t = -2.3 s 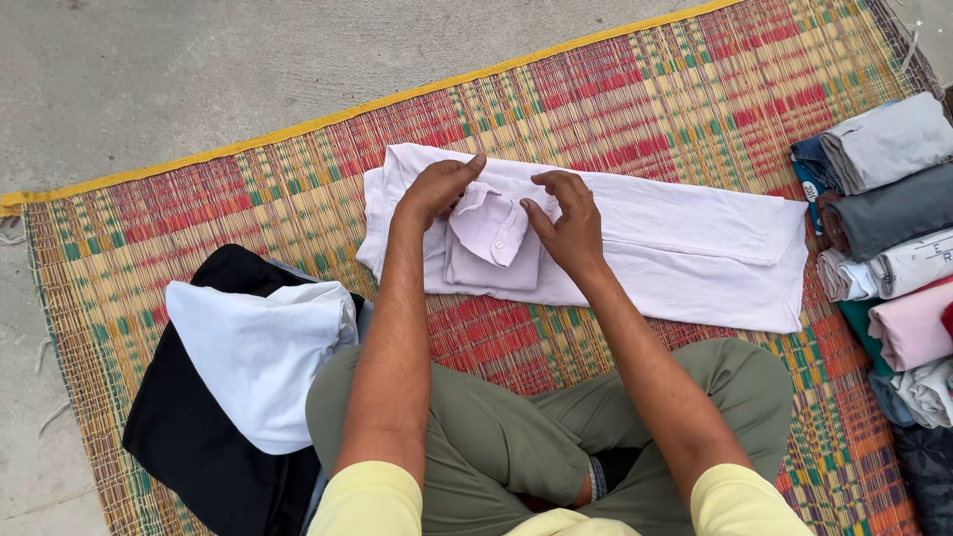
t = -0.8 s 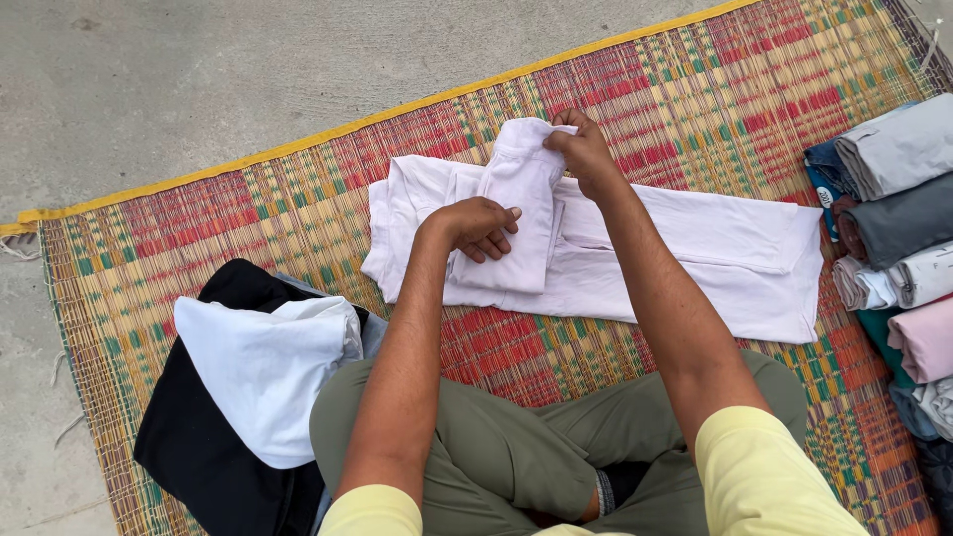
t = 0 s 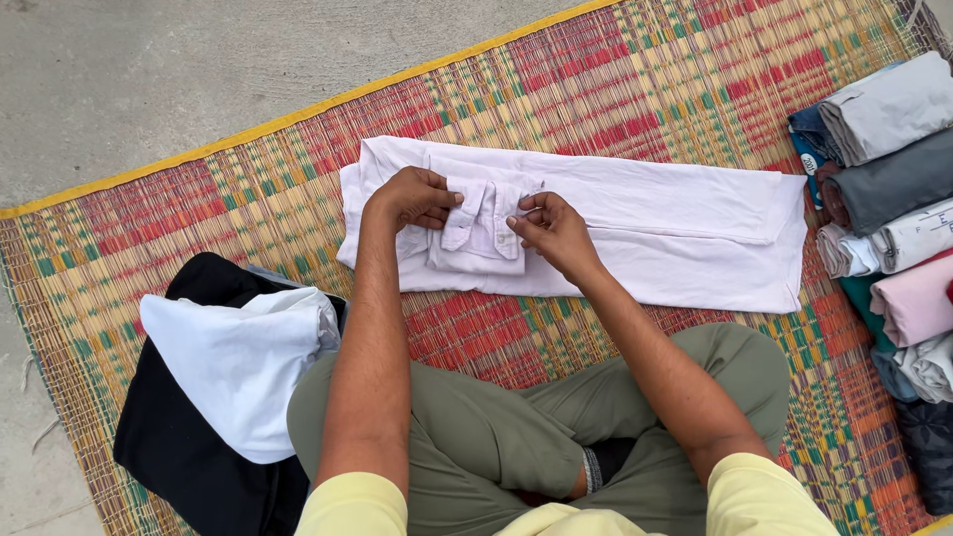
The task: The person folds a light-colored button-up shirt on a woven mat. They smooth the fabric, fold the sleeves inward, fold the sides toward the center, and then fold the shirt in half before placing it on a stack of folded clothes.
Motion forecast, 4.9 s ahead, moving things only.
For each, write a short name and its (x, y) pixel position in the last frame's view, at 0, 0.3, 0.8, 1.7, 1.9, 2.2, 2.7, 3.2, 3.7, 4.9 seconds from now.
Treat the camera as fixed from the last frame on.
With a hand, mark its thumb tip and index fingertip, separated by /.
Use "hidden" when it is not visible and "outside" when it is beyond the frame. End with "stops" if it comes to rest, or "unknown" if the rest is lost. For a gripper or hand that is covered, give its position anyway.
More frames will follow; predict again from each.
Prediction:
pale lilac button-up shirt: (584, 226) (583, 227) (587, 222) (585, 225) (573, 226) (582, 235) (585, 222) (578, 223) (584, 213) (552, 225)
left hand: (464, 196)/(454, 198) (464, 202)/(455, 197) (465, 206)/(459, 179) (430, 197)/(423, 173) (363, 182)/(317, 161) (376, 209)/(347, 214) (396, 210)/(358, 179) (406, 202)/(354, 154) (588, 240)/(587, 181) (722, 174)/(715, 166)
right hand: (512, 220)/(522, 207) (504, 223)/(509, 222) (524, 201)/(521, 189) (495, 231)/(507, 184) (478, 250)/(479, 174) (427, 278)/(429, 175) (415, 281)/(418, 169) (413, 243)/(428, 149) (781, 228)/(823, 216) (731, 243)/(751, 205)

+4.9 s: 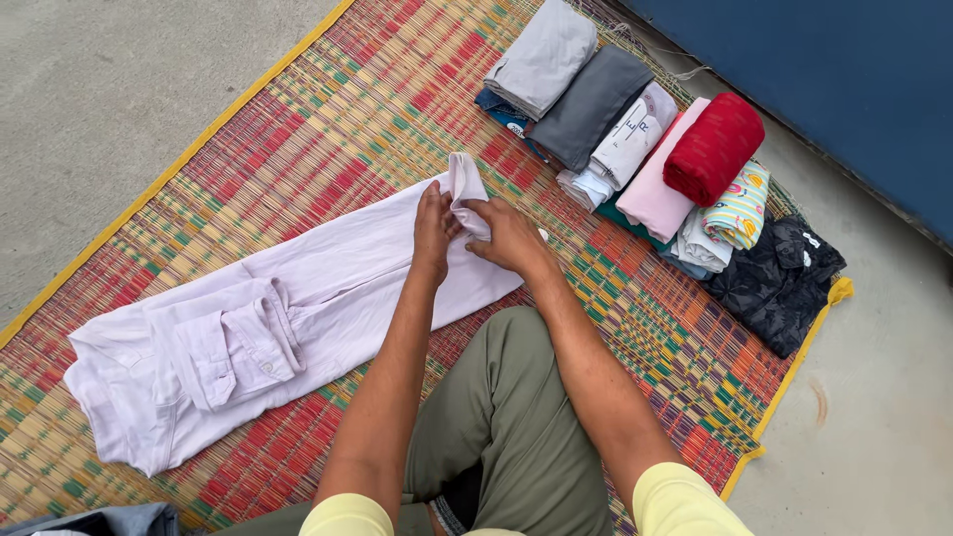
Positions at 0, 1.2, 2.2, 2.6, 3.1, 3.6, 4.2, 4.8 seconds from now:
pale lilac button-up shirt: (305, 316) (309, 300) (291, 324) (289, 322) (298, 328) (285, 318) (299, 313) (310, 313)
left hand: (437, 191)/(442, 182) (472, 228)/(494, 203) (451, 280)/(453, 252) (463, 275)/(460, 258) (473, 271)/(475, 238) (491, 245)/(486, 211) (473, 246)/(483, 226) (448, 222)/(431, 197)
right hand: (474, 247)/(472, 206) (520, 226)/(539, 235) (475, 296)/(464, 289) (481, 263)/(480, 250) (482, 254)/(486, 235) (509, 231)/(515, 226) (492, 272)/(491, 245) (523, 258)/(518, 248)

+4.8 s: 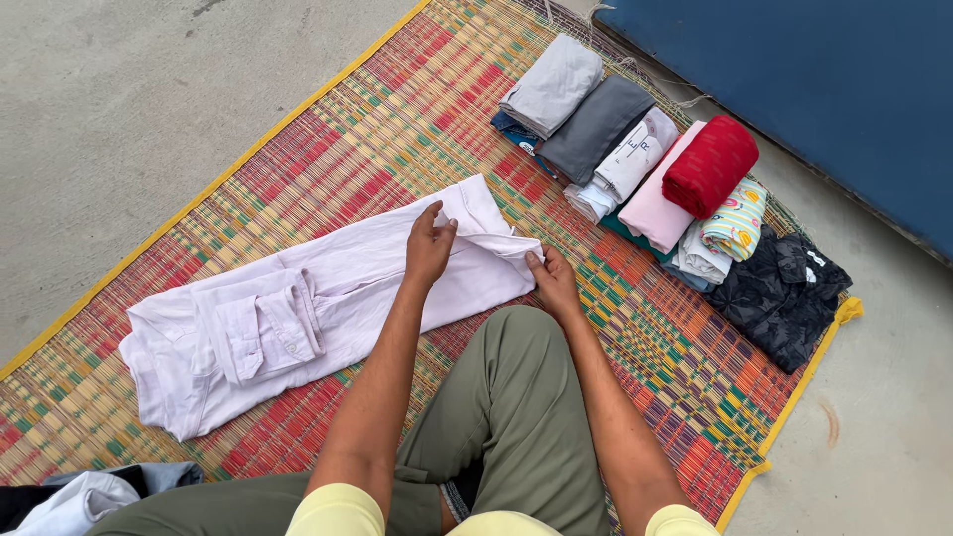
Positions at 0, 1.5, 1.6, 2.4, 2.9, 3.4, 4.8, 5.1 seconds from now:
left hand: (454, 223)/(440, 202) (482, 255)/(483, 233) (483, 256)/(484, 237) (489, 246)/(480, 246) (486, 245)/(473, 231) (483, 251)/(474, 235) (501, 306)/(473, 287) (426, 259)/(433, 255)
right hand: (523, 255)/(519, 248) (493, 249)/(503, 238) (499, 243)/(504, 238) (508, 247)/(509, 240) (493, 244)/(513, 238) (486, 246)/(502, 233) (460, 279)/(465, 253) (467, 291)/(470, 257)

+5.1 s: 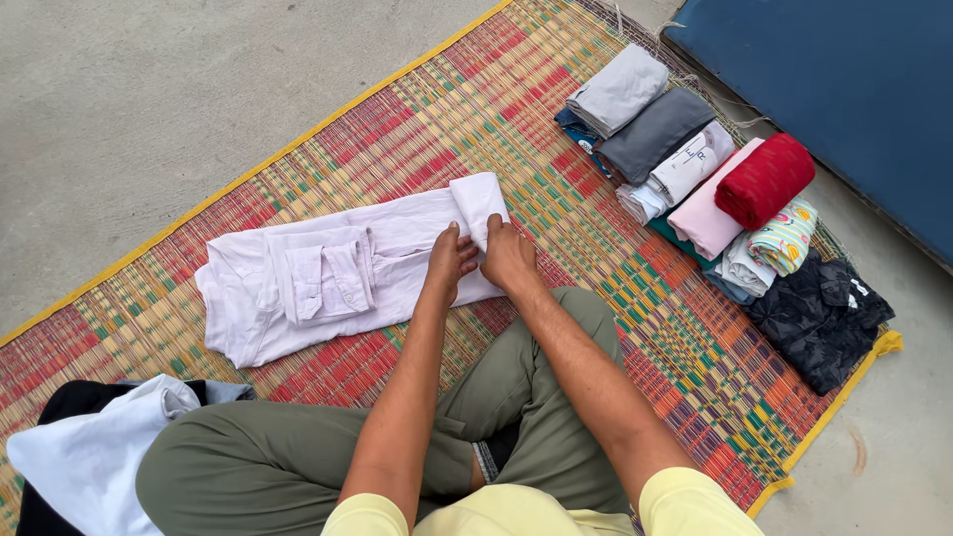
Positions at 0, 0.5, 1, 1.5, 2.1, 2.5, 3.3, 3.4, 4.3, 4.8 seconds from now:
pale lilac button-up shirt: (357, 270) (351, 271) (351, 278) (347, 279) (341, 289) (339, 278) (337, 290) (337, 290) (351, 259) (347, 263)
left hand: (455, 229)/(462, 229) (462, 193)/(445, 172) (446, 188)/(447, 168) (479, 187)/(478, 171) (487, 183)/(487, 170) (431, 260)/(424, 248) (431, 308)/(428, 295) (421, 304)/(419, 295) (454, 175)/(433, 182) (464, 182)/(457, 173)
right hand: (490, 262)/(497, 231) (492, 259)/(489, 250) (478, 288)/(471, 277) (476, 286)/(468, 277) (467, 310)/(469, 295) (456, 300)/(469, 286) (519, 209)/(531, 202) (523, 212)/(530, 211) (483, 290)/(482, 299) (495, 283)/(492, 287)

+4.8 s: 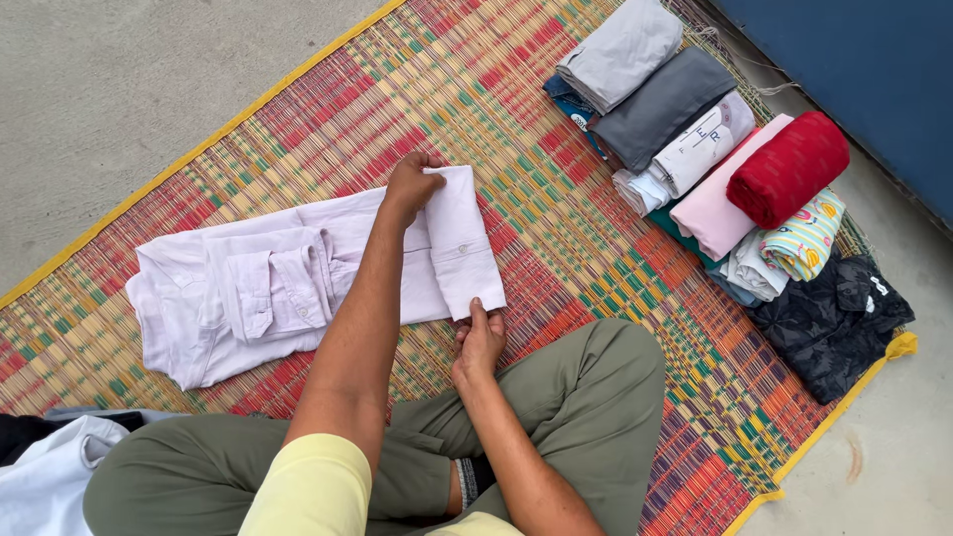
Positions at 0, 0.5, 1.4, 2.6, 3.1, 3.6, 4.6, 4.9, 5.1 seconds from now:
pale lilac button-up shirt: (313, 278) (309, 277) (307, 279) (286, 280) (291, 281) (302, 283) (264, 309) (235, 306) (249, 298)
left hand: (445, 180)/(437, 167) (449, 166)/(441, 156) (425, 202)/(409, 193) (434, 246)/(424, 235) (437, 251)/(422, 250) (436, 248)/(423, 238) (403, 241)/(385, 224) (309, 258)/(295, 226) (218, 289)/(206, 258)
right hand: (477, 298)/(475, 301) (491, 300)/(484, 299) (482, 299)/(500, 291) (456, 225)/(460, 210) (453, 241)/(471, 207) (443, 241)/(474, 217) (306, 390)/(308, 330) (243, 377)/(244, 320) (247, 356)/(244, 321)

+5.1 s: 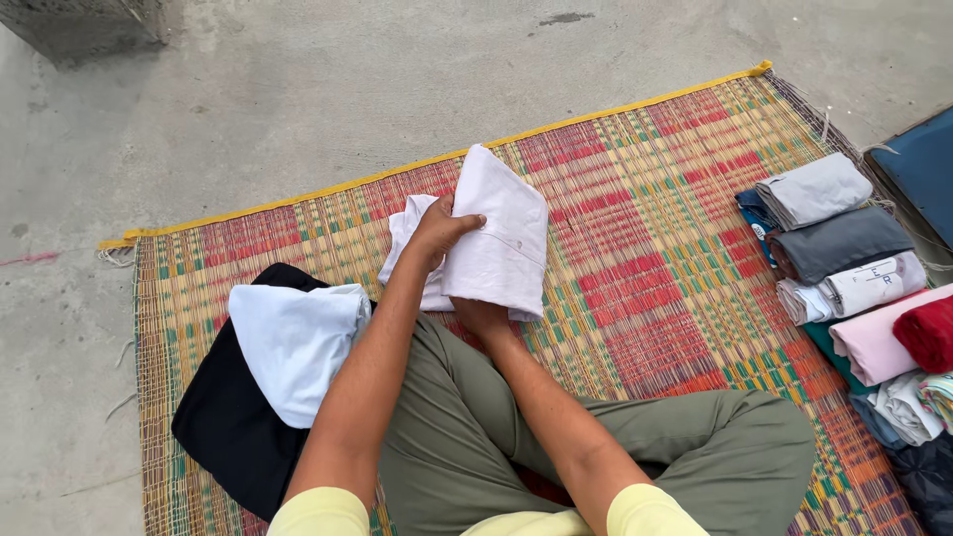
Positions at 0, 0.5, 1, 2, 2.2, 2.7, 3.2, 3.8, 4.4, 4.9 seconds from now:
pale lilac button-up shirt: (479, 243) (457, 245) (451, 243) (440, 247) (444, 245) (438, 248) (437, 241) (542, 206) (589, 238) (592, 295)
left hand: (482, 221)/(471, 202) (417, 232)/(412, 217) (396, 231)/(388, 211) (408, 241)/(397, 228) (402, 263)/(391, 248) (380, 266)/(365, 256) (413, 239)/(406, 251) (551, 249)/(554, 221) (564, 223)/(579, 193) (531, 242)/(520, 216)
right hand: (450, 287)/(460, 261) (455, 293)/(457, 277) (440, 322)/(443, 304) (405, 179)/(396, 171) (399, 177)/(389, 167) (399, 193)/(404, 168) (481, 241)/(504, 241) (577, 248)/(558, 215) (602, 295)/(577, 269) (576, 358)/(560, 335)

